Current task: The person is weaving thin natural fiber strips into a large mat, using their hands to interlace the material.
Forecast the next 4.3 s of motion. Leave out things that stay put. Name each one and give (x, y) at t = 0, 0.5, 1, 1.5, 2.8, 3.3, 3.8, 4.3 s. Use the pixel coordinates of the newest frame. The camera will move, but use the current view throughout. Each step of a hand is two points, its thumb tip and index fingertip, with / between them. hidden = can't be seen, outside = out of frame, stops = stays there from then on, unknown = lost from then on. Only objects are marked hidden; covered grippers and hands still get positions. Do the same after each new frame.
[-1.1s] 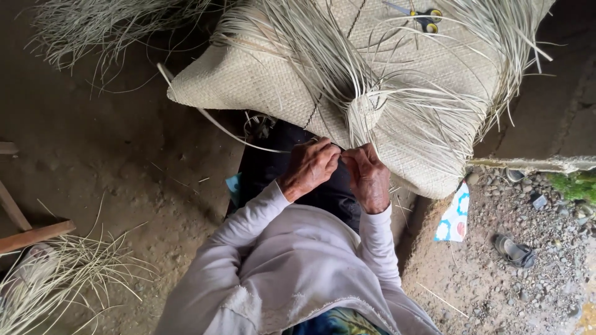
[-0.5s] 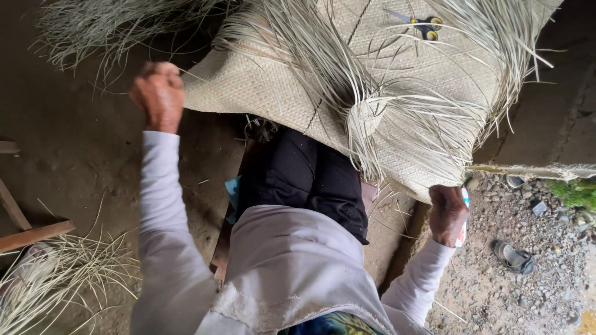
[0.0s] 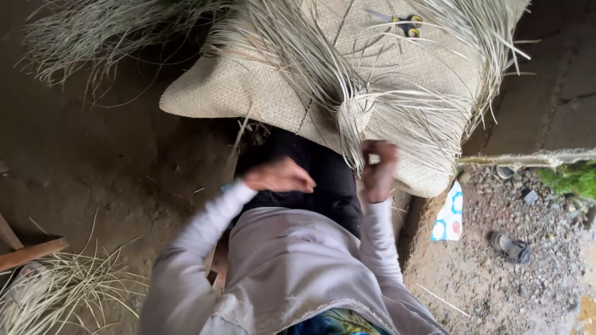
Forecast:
long thin pale fiber strip: (241, 133) (272, 148) (305, 165) (308, 186) (256, 167) (243, 172) (244, 172) (239, 162)
left hand: (312, 180)/(308, 181) (316, 145)/(324, 148) (249, 53)/(240, 54) (222, 43)/(214, 46) unknown
right hand: (375, 144)/(376, 150) (312, 198)/(310, 200) (360, 258)/(361, 259) (383, 293)/(382, 293) (374, 209)/(377, 210) (357, 193)/(356, 190) (354, 197)/(351, 197) (398, 205)/(397, 201)

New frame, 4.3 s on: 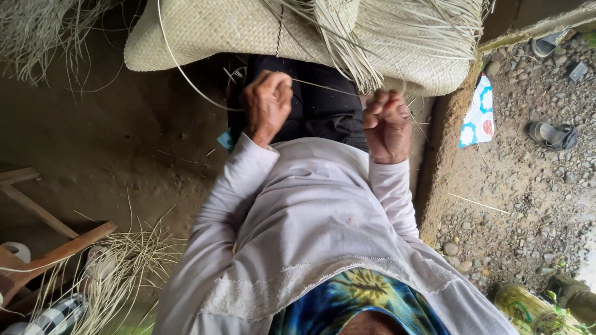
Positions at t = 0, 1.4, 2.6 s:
long thin pale fiber strip: (205, 97) (257, 81) outside
left hand: (284, 81)/(287, 84) (322, 132)/(316, 125) outside
right hand: (395, 102)/(393, 97) (317, 135)/(319, 133) (557, 45)/(551, 51)

